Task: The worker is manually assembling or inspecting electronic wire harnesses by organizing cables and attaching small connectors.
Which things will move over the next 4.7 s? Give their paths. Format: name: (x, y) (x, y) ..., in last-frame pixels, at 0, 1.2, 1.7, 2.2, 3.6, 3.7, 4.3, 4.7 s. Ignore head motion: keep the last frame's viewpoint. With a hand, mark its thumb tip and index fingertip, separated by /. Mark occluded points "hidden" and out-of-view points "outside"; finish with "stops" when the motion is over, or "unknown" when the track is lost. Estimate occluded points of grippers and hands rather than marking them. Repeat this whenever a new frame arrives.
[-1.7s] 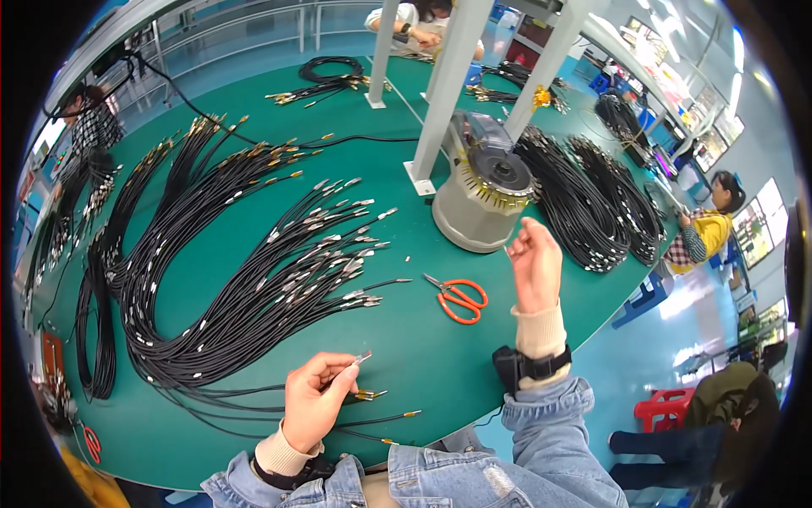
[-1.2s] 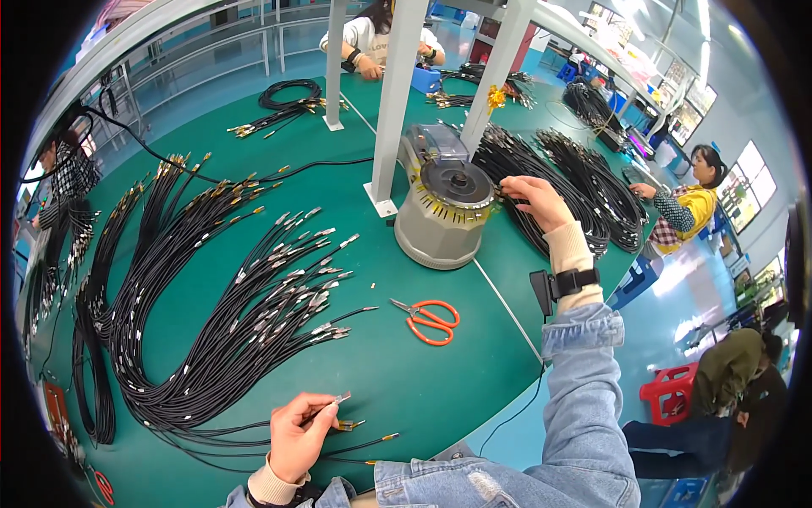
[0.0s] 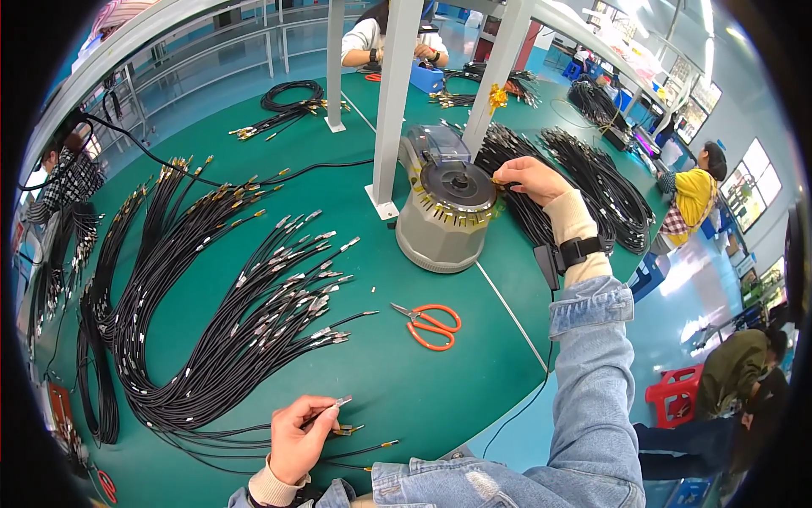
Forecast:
black cable with metal connector: (335, 405) (318, 396) (319, 396) (320, 397) (310, 401) (310, 401) (320, 400) (312, 404)
piece of yellow tape: (497, 187) (323, 392) stops
left hand: (333, 412)/(334, 406) (319, 402)/(310, 397) (318, 402)/(312, 397) (321, 401)/(313, 398) (315, 400)/(310, 382) (315, 400)/(310, 382) (317, 400)/(313, 382) (317, 403)/(313, 390)
right hand: (497, 175)/(495, 178) (328, 401)/(330, 398) (328, 398)/(331, 395) (327, 398)/(329, 396) (326, 407)/(324, 399) (326, 406)/(324, 398) (324, 410)/(325, 406) (330, 405)/(330, 402)

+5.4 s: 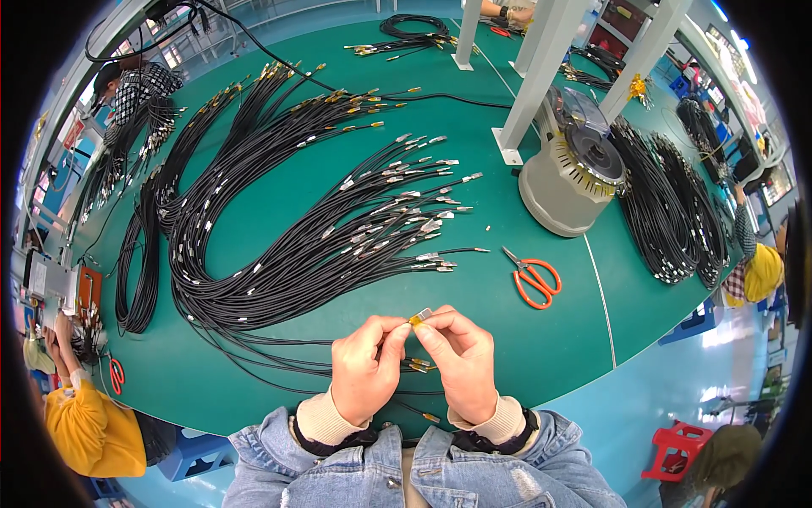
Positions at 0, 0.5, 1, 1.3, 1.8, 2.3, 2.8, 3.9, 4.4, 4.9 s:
black cable with metal connector: (409, 324) (410, 326) (412, 334) (408, 331) (418, 336) (427, 342) (424, 360) stops
black cable with metal connector: hidden hidden hidden hidden hidden hidden (349, 278) (443, 334) (425, 340) (424, 339)
piece of yellow tape: (415, 320) (416, 322) (417, 330) (414, 327) (427, 335) (437, 342) (442, 358) stops
left hand: (404, 328)/(402, 329) (406, 330)/(404, 334) (403, 330)/(411, 348) (399, 324)/(411, 349) (421, 337)/(423, 348) (430, 340)/(424, 331) (359, 279)/(351, 276) (434, 342)/(432, 331) stops
right hand: (420, 332)/(416, 328) (421, 334)/(420, 330) (420, 332)/(420, 329) (425, 326)/(421, 322) (429, 336)/(422, 330) (446, 336)/(439, 330) (469, 325)/(463, 314) (472, 320)/(468, 320) (641, 175)/(635, 173) (634, 160)/(630, 162)

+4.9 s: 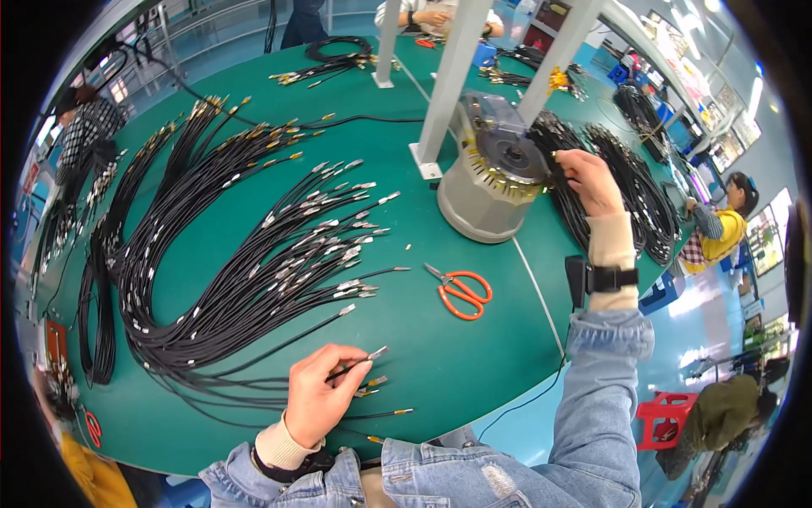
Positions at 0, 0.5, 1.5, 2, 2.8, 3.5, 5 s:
black cable with metal connector: (355, 364) (345, 350) (344, 352) (350, 343) (337, 359) (343, 354) (343, 353)
piece of yellow tape: (554, 154) (373, 342) (350, 345) stops
left hand: (363, 363)/(357, 357) (348, 355)/(344, 353) (349, 359)/(342, 354) (346, 360)/(340, 342) (341, 358)/(338, 338) (340, 359)/(339, 363) (335, 354)/(343, 366)
right hand: (560, 156)/(555, 158) (381, 346)/(381, 346) (357, 349)/(356, 351) (357, 351)/(358, 350) (358, 356)/(355, 353) stops

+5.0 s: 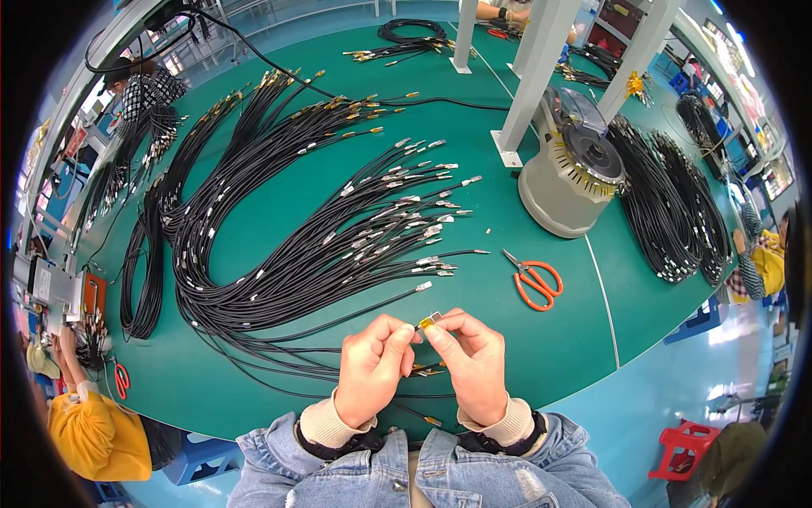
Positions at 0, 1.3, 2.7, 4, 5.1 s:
black cable with metal connector: (416, 329) (420, 339) (438, 362) (429, 364) (429, 364)
black cable with metal connector: (403, 296) (403, 296) (403, 296) (396, 313) (387, 321)
piece of yellow tape: (425, 323) (425, 335) (462, 358) (457, 362) hidden
piece of yellow tape: hidden hidden hidden (551, 230) (404, 308)
left hand: (409, 329)/(414, 343) (412, 332)/(417, 362) (402, 307)/(398, 296) (401, 315)/(400, 309) (398, 322)/(394, 313)
right hand: (430, 332)/(426, 332) (434, 327)/(423, 325) (479, 350)/(477, 344) (560, 238)/(556, 239) (409, 317)/(408, 316)

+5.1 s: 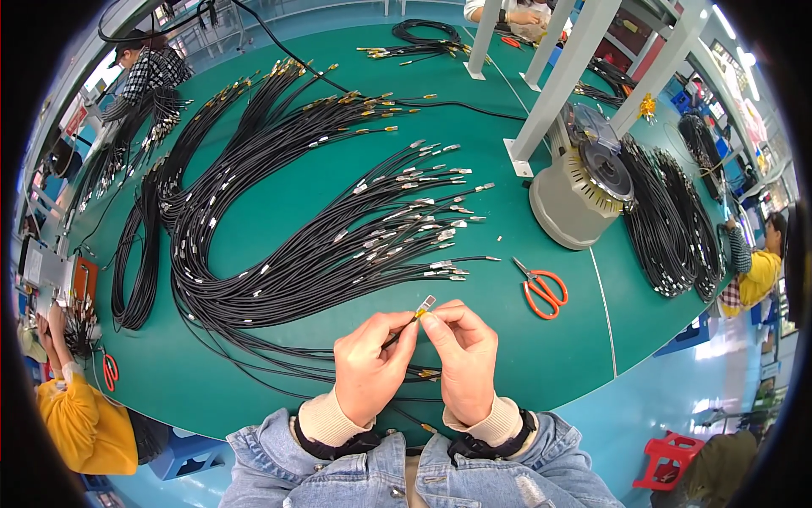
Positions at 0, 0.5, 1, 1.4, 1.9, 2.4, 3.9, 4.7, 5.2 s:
black cable with metal connector: (407, 325) (410, 324) (411, 323) (426, 316) (414, 320) (409, 324) (405, 342) (433, 347) (434, 373)
piece of yellow tape: (420, 312) (421, 313) (420, 313) (420, 314) (420, 315) (417, 315) (407, 338) (431, 343) (443, 371)
left hand: (412, 326)/(409, 316) (411, 328)/(408, 318) (411, 328)/(407, 318) (412, 327)/(418, 311) (404, 323)/(411, 301) (408, 328)/(402, 321) (393, 332)/(398, 365) (423, 342)/(432, 358) (391, 309)/(390, 297)
right hand: (425, 321)/(423, 320) (426, 320)/(425, 324) (425, 321)/(424, 320) (427, 322)/(425, 322) (432, 330)/(423, 321) (427, 327)/(425, 326) (410, 341)/(403, 331) (441, 343)/(429, 338) (468, 364)/(461, 356)

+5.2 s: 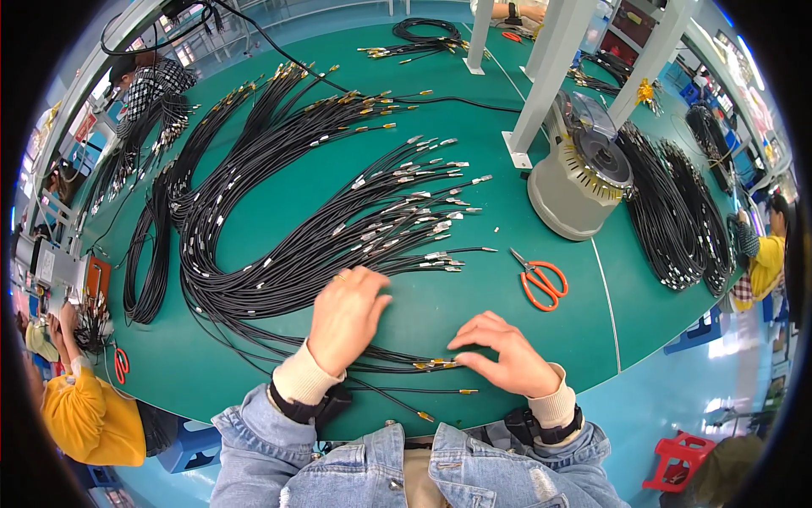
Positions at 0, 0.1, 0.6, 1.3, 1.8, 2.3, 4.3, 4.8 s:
black cable with metal connector: hidden (398, 271) (400, 273) (411, 337) (417, 332) stops
left hand: (388, 300)/(386, 288) (371, 291)/(369, 279) (364, 303)/(361, 297) (380, 345)/(381, 331) (427, 327)/(427, 313) (367, 330)/(366, 316) (423, 326)/(418, 322) (425, 327)/(418, 324)
right hand: (463, 354)/(456, 347) (466, 349)/(461, 342) (464, 345)/(461, 338) (472, 306)/(464, 296) (472, 325)/(463, 319) (468, 321)/(465, 315) (438, 324)/(441, 324) (437, 322)/(437, 319)

